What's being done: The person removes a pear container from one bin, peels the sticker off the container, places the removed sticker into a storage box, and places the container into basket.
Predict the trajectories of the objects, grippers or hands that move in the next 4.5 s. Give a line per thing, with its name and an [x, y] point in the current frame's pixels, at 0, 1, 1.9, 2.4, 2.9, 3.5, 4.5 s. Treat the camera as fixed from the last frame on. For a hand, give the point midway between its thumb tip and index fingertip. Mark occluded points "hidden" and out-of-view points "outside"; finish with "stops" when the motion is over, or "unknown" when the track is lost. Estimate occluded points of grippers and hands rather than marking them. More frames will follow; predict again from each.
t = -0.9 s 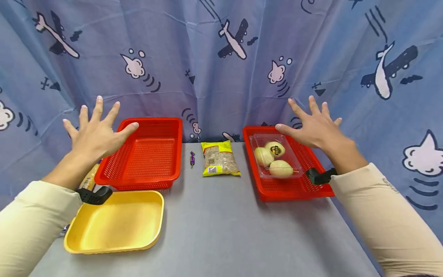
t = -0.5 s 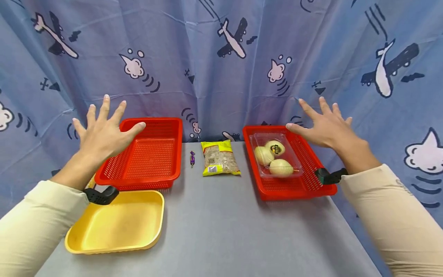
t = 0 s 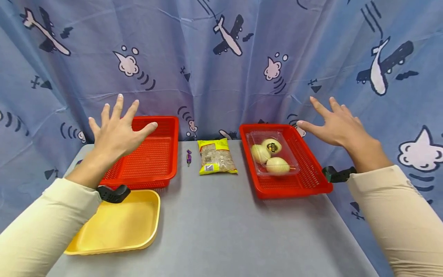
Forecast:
left hand: [153, 111] [189, 121] [223, 138] [238, 146] [250, 158] [262, 165] [276, 176]

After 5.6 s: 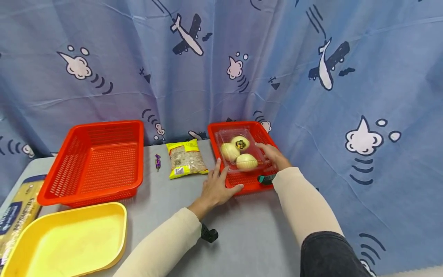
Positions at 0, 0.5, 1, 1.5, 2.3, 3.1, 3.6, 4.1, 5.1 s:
clear plastic container of pears: [240, 151] [240, 151] [238, 150] [241, 150] [249, 145] [250, 142] [252, 142] [251, 141] [233, 145]
round black and yellow sticker: [240, 144] [240, 144] [240, 144] [238, 143] [248, 137] [252, 133] [254, 132] [251, 131] [234, 133]
right hand: [264, 147] [263, 152] [260, 149] [264, 148] [276, 142] [282, 141] [284, 141] [283, 141] [265, 145]

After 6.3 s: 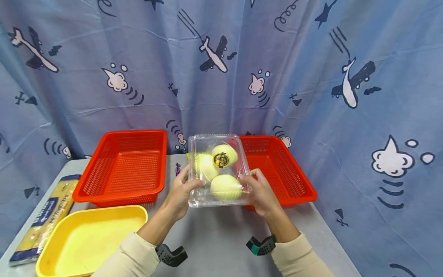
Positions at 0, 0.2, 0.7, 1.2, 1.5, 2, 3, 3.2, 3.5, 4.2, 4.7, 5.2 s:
clear plastic container of pears: [219, 170] [214, 175] [205, 187] [200, 196] [198, 200] [196, 202] [195, 206] stops
round black and yellow sticker: [221, 159] [216, 165] [207, 178] [202, 187] [200, 191] [197, 194] stops
left hand: [208, 172] [204, 177] [194, 190] [190, 199] [188, 202] [186, 205] [185, 209] stops
right hand: [250, 177] [246, 182] [235, 195] [230, 203] [227, 207] [225, 209] [223, 210] [226, 205] [230, 195] [216, 179] [206, 181] [201, 187]

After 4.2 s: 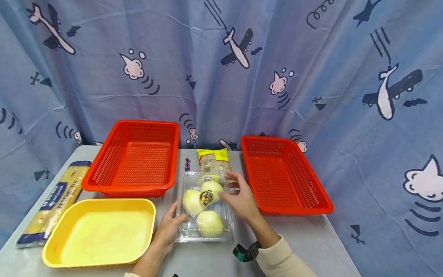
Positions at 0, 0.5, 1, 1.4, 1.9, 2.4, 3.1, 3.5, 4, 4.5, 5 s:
right hand: [230, 182] [219, 182] [212, 188] [212, 192] [211, 194] [210, 193] [210, 197] [212, 196] [215, 193] [218, 192] [220, 191]

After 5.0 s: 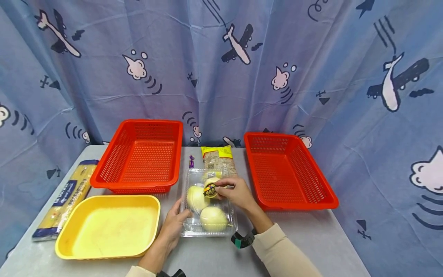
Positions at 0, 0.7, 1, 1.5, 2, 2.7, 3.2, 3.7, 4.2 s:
left hand: [197, 204] [197, 204] [194, 204] [191, 197] [182, 193] [159, 199] [144, 201] [124, 205] [115, 206]

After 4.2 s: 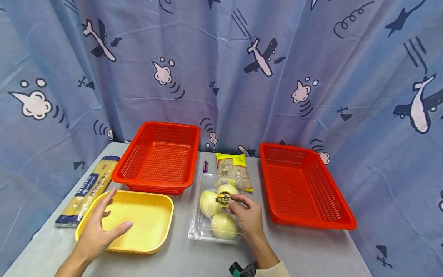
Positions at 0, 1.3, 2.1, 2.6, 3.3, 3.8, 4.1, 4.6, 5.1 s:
round black and yellow sticker: [224, 199] [224, 200] [224, 199] [224, 200] [222, 197] [215, 191] [208, 188] [184, 189] [165, 192]
left hand: [133, 201] [101, 213] [104, 218] [107, 218] stops
right hand: [237, 199] [237, 199] [237, 198] [237, 199] [237, 196] [230, 191] [223, 188] [199, 190] [180, 193]

